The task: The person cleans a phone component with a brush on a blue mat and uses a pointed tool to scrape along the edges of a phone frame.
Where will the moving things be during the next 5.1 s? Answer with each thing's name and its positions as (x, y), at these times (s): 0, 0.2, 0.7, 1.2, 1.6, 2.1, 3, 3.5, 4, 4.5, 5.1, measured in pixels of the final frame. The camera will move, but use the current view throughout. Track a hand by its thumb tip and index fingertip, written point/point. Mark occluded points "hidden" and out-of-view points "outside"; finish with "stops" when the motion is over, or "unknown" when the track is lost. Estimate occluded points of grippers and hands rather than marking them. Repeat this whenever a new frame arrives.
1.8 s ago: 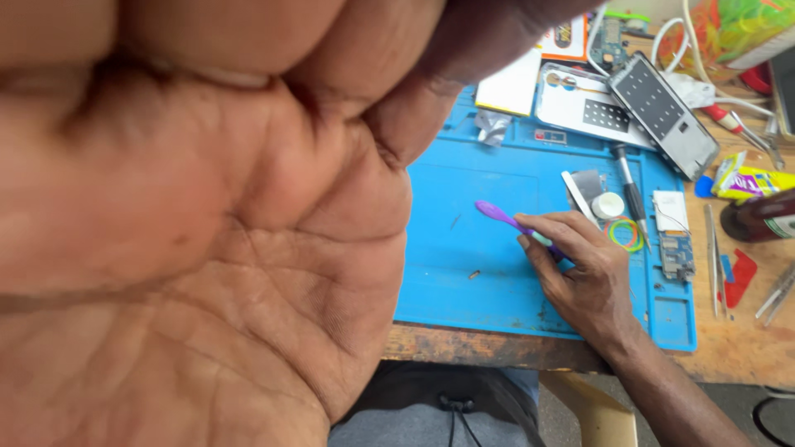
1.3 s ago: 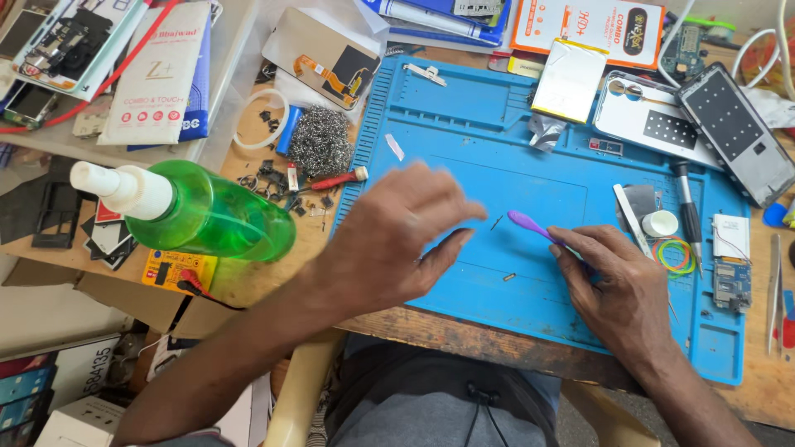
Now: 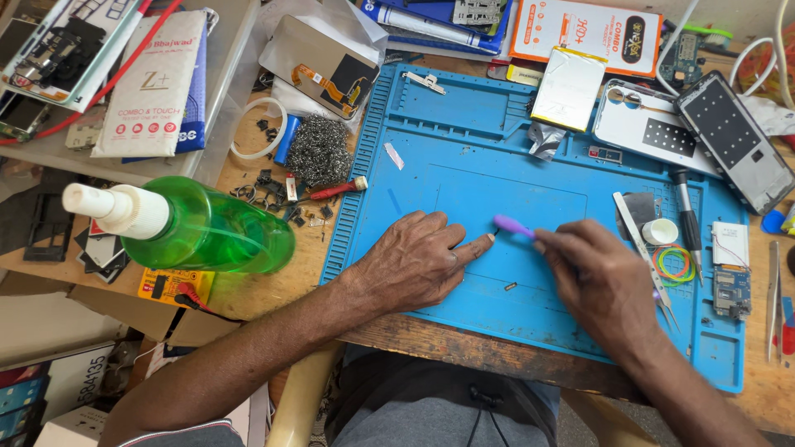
purple toothbrush: (565, 250) (569, 248) (558, 258) (571, 246) (570, 238) (551, 250) (571, 230) (572, 227) (573, 244) (589, 231) (593, 234)
right hand: (542, 251)/(541, 239) (547, 247)/(546, 235) (537, 257)/(533, 240) (549, 248)/(549, 234) (552, 234)/(552, 223) (526, 253)/(527, 235) (541, 228)/(539, 215) (549, 228)/(545, 215) (548, 246)/(541, 228) (562, 233)/(559, 214) (568, 235)/(563, 215)

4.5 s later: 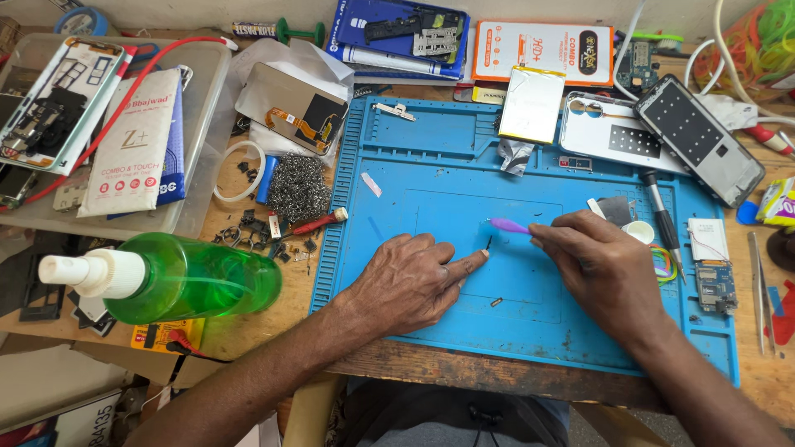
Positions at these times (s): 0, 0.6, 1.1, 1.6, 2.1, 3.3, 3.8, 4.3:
purple toothbrush: (565, 242) (570, 245) (561, 256) (563, 252) (557, 248) (559, 249) (570, 246) (556, 259)
right hand: (540, 246)/(534, 227) (546, 247)/(538, 228) (541, 258)/(529, 248) (542, 254)/(533, 239) (532, 251)/(529, 233) (533, 250)/(529, 232) (540, 242)/(542, 231) (529, 261)/(522, 246)

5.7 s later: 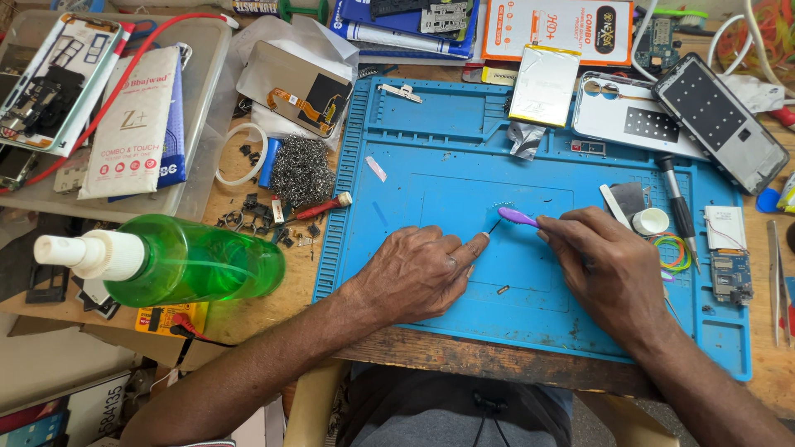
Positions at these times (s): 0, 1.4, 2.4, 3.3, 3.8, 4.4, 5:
purple toothbrush: (571, 240) (564, 252) (572, 234) (550, 280) (553, 282) (557, 285) (566, 251)
thin black phone component strip: (493, 227) hidden (491, 232) (489, 235) (496, 234) (497, 238) (496, 243)
left hand: (464, 274)/(480, 238) (467, 272)/(484, 231) (468, 261)/(487, 230) (463, 247)/(491, 228) (456, 249)/(485, 228) (454, 257)/(485, 229) (460, 263)/(483, 237)
right hand: (547, 240)/(542, 222) (536, 253)/(531, 237) (554, 230)/(547, 224) (513, 291)/(513, 276) (517, 292)/(519, 279) (524, 294)/(525, 279) (557, 261)/(555, 222)

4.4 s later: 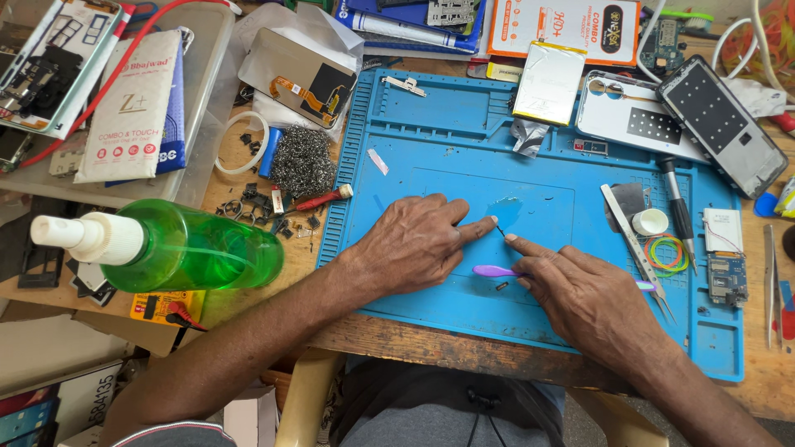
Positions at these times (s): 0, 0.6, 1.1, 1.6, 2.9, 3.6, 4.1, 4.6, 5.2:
purple toothbrush: (559, 278) (568, 246) (546, 241) (541, 236) stops
left hand: (458, 249)/(489, 222) (464, 256)/(487, 231) (467, 238)/(470, 226) (469, 240)/(470, 230) (469, 241)/(468, 231) (475, 249)/(477, 232) (471, 245)/(472, 232) (474, 238)/(473, 228) (475, 240)/(478, 227)
right hand: (526, 287)/(528, 272) (559, 255)/(558, 217) (510, 248)/(512, 236) (508, 246)/(510, 232) (520, 254)/(516, 239) (511, 255)/(518, 235) (515, 251)/(517, 236) (518, 248)/(511, 233) (514, 254)/(514, 236)

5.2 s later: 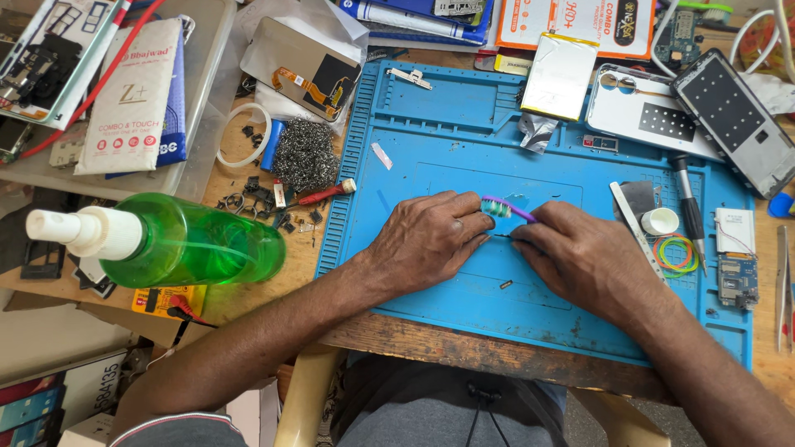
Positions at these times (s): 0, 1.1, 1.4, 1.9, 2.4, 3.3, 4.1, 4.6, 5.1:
purple toothbrush: (553, 232) (556, 217) (556, 220) (554, 223) (553, 213) (606, 239) (598, 246) (610, 244) (600, 246)
thin black phone component strip: (501, 236) (508, 232) (509, 233) (506, 225) (509, 221) (516, 212) (514, 216) stops
left hand: (483, 240)/(487, 227) (493, 237)/(490, 234) (494, 236)/(492, 233) (471, 241)/(493, 224) (465, 242)/(494, 224) (468, 237)/(500, 220) stops
right hand: (523, 254)/(523, 236) (532, 250)/(527, 228) (523, 250)/(525, 232) (546, 235)/(525, 220) (544, 223)/(526, 212) (575, 242)/(558, 205) (563, 237)/(541, 214) (579, 239)/(552, 208) (565, 242)/(541, 212)

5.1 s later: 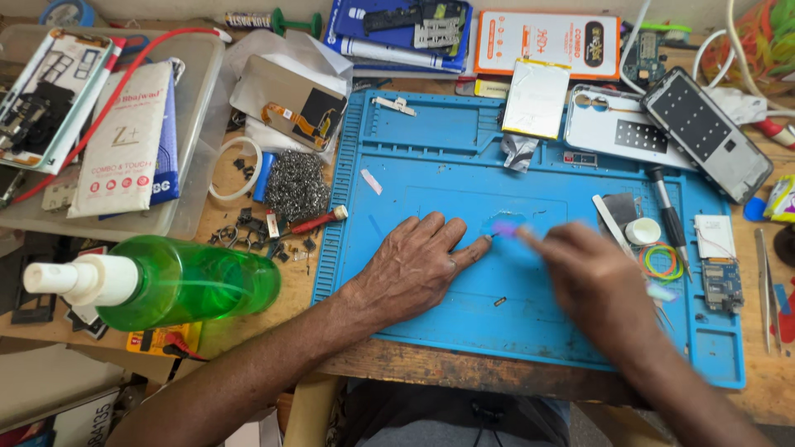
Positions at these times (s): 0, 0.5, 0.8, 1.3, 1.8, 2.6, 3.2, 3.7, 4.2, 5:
purple toothbrush: (579, 260) (587, 258) (577, 264) (626, 224) stops
thin black phone component strip: (494, 236) (496, 234) (493, 237) (497, 234) (510, 224) (504, 220) (502, 225) (501, 229) (500, 240) (496, 242)
left hand: (456, 261)/(486, 240) (453, 264)/(483, 242) (454, 264)/(484, 241) (454, 263)/(482, 242) (471, 228)/(466, 225) (493, 223)/(487, 226) (491, 224)/(484, 232) (497, 236)/(488, 235) (497, 242)/(487, 237) (493, 237)/(481, 239)
right hand: (547, 257)/(521, 230) (555, 254)/(526, 225) (544, 262)/(517, 237) (518, 248)/(509, 231) (518, 229)/(524, 215) (512, 232)/(517, 219) (511, 235)/(516, 222) (507, 242)/(510, 230) (504, 251)/(507, 245) (507, 247)/(505, 248)

